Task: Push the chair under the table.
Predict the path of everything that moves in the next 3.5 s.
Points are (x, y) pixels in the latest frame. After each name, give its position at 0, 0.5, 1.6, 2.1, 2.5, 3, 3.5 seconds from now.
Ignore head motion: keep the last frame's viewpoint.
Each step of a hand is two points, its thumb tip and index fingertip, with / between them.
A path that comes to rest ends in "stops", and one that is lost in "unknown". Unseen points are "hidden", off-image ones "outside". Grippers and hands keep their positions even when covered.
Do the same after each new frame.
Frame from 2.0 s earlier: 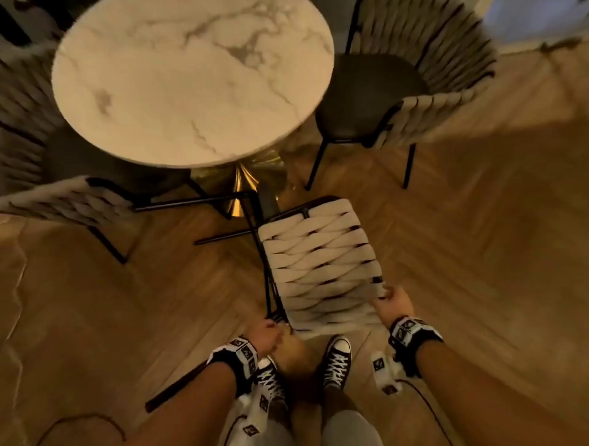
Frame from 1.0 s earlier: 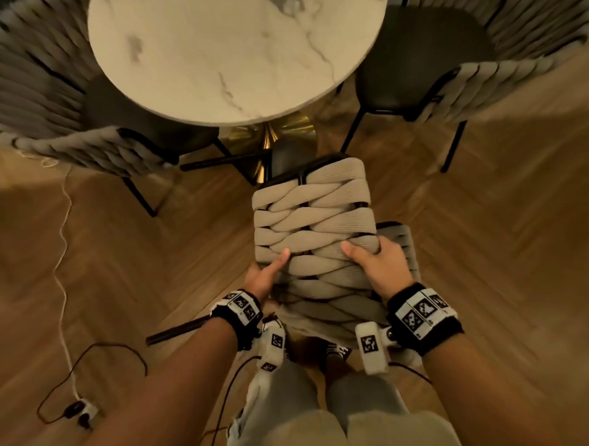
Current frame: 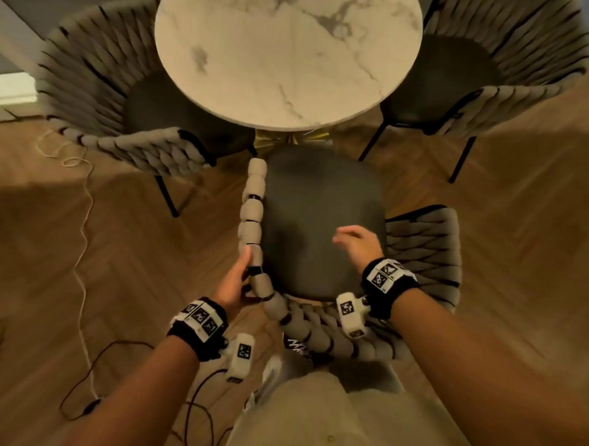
grey woven armchair: (327, 253) (293, 247) (331, 213) (343, 212) (338, 206) (308, 197) (309, 195)
left hand: (254, 248)/(265, 261) (203, 268)/(198, 277) (256, 249)/(253, 258) (264, 231)/(261, 236) (257, 220)/(251, 225) (227, 218)/(220, 225) (238, 213)/(224, 225)
right hand: (334, 237)/(335, 234) (365, 300)/(373, 307) (433, 257)/(440, 255) (450, 255)/(459, 258) (439, 248)/(447, 250) (393, 238)/(411, 237) (388, 233)/(404, 234)

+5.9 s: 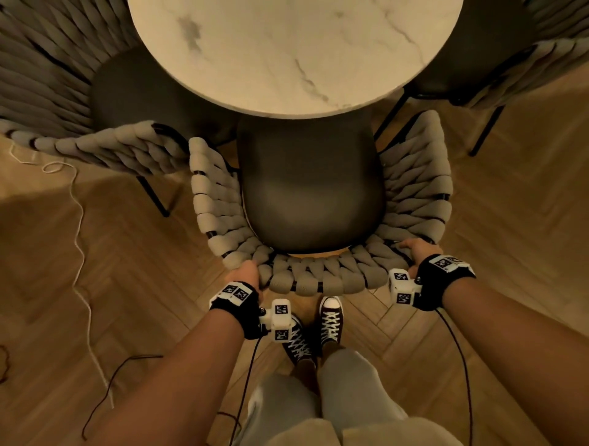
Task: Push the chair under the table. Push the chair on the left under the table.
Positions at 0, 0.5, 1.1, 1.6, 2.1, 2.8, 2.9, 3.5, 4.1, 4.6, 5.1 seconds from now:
grey woven armchair: (115, 92) (115, 92) (115, 92) (115, 92) (115, 92) (117, 92) (114, 92) (115, 82) (118, 78) (118, 87) (117, 85)
right hand: (395, 243)/(400, 247) (395, 248)/(412, 252) (397, 253)/(412, 256) (405, 246)/(411, 238) (182, 145)/(178, 142) (138, 144)/(139, 131) (136, 145)/(135, 131) (119, 133)/(119, 119) (113, 116)/(116, 118) (117, 126)/(117, 129) (113, 125)/(114, 128)

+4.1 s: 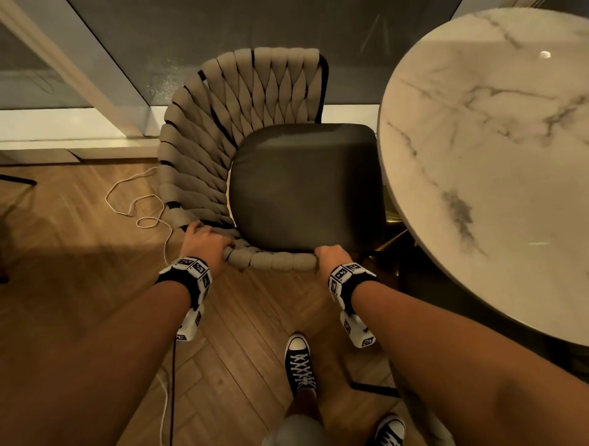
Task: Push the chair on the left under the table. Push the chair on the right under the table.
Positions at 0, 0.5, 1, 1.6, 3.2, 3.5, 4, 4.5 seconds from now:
grey woven armchair: (273, 177) (268, 183) (263, 176) (262, 173) (236, 171) (236, 171) (236, 171) hidden
left hand: (228, 255)/(233, 246) (225, 274)/(228, 255) (219, 262)/(224, 246) (211, 252)/(217, 238) unknown
right hand: (321, 266)/(317, 263) (318, 272)/(314, 273) (308, 267)/(305, 267) (301, 260)/(297, 261) unknown

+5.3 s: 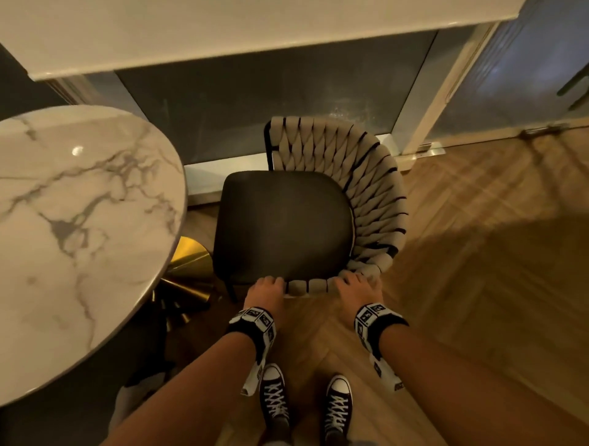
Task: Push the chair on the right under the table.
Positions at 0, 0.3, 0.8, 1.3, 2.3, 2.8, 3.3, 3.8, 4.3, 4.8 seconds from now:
grey woven armchair: (308, 219) (304, 217) (289, 211) (284, 217) (286, 220) (287, 219) (289, 209) (284, 206) (285, 206) (287, 214)
left hand: (281, 301)/(282, 284) (270, 293)/(273, 286) (245, 288)/(254, 282) (245, 298)/(251, 297) (255, 304)/(258, 303) (258, 304)/(260, 302) (261, 287)/(265, 288) (253, 279)/(258, 279) (254, 279)/(258, 277) (248, 293)/(248, 275)
right hand: (343, 304)/(336, 279) (345, 295)/(332, 270) (324, 281)/(312, 264) (324, 282)/(312, 276) (327, 282)/(327, 283) (327, 282)/(327, 286) (328, 265)/(327, 268) (320, 259)/(319, 262) (318, 260)/(317, 258) (312, 278)/(313, 250)

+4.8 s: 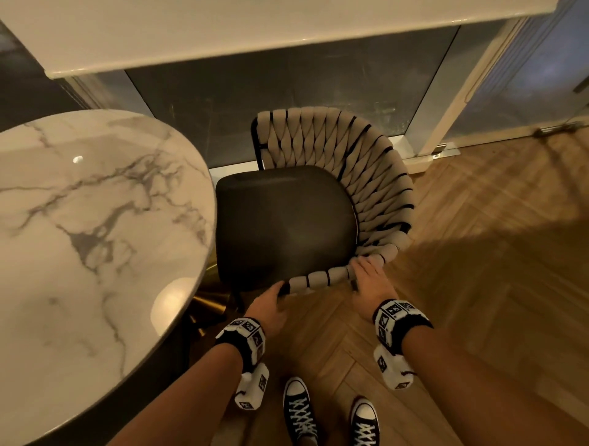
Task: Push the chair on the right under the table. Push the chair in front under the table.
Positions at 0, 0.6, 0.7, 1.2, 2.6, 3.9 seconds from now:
grey woven armchair: (147, 405) (147, 405) (147, 405) outside outside outside
left hand: (287, 307)/(284, 287) outside outside outside outside outside
right hand: (356, 289)/(353, 259) outside/(311, 445) outside outside outside outside

